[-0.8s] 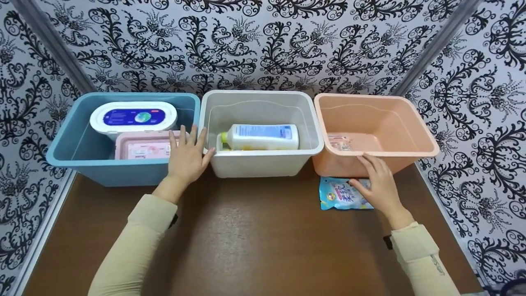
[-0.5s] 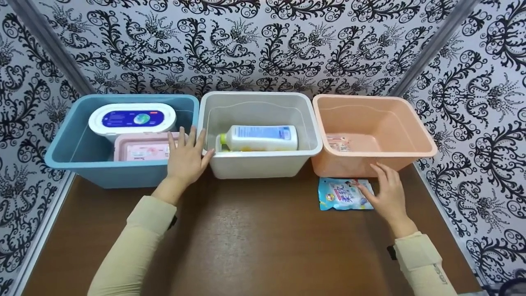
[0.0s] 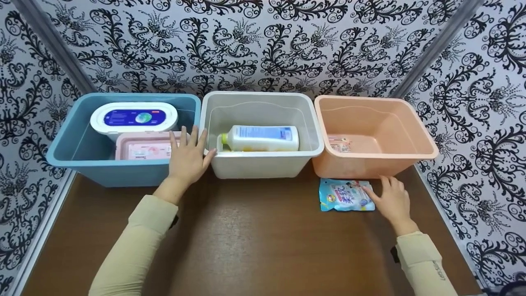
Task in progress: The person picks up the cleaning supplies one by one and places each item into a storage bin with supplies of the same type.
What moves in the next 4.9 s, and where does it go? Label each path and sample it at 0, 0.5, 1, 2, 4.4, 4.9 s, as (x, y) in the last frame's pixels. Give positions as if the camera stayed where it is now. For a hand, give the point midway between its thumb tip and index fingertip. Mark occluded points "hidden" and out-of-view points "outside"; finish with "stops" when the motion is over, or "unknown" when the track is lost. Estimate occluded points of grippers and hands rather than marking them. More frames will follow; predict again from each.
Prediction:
right hand: (373, 184) (371, 194) (372, 201) (369, 190) unknown

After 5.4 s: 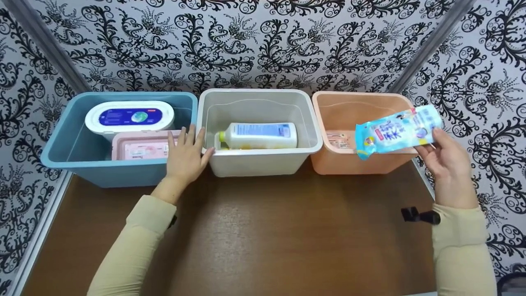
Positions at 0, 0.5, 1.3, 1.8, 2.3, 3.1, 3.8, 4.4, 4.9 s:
light blue soft pouch: hidden (393, 124) (392, 122) (383, 128) (375, 131) (368, 133) (344, 142) stops

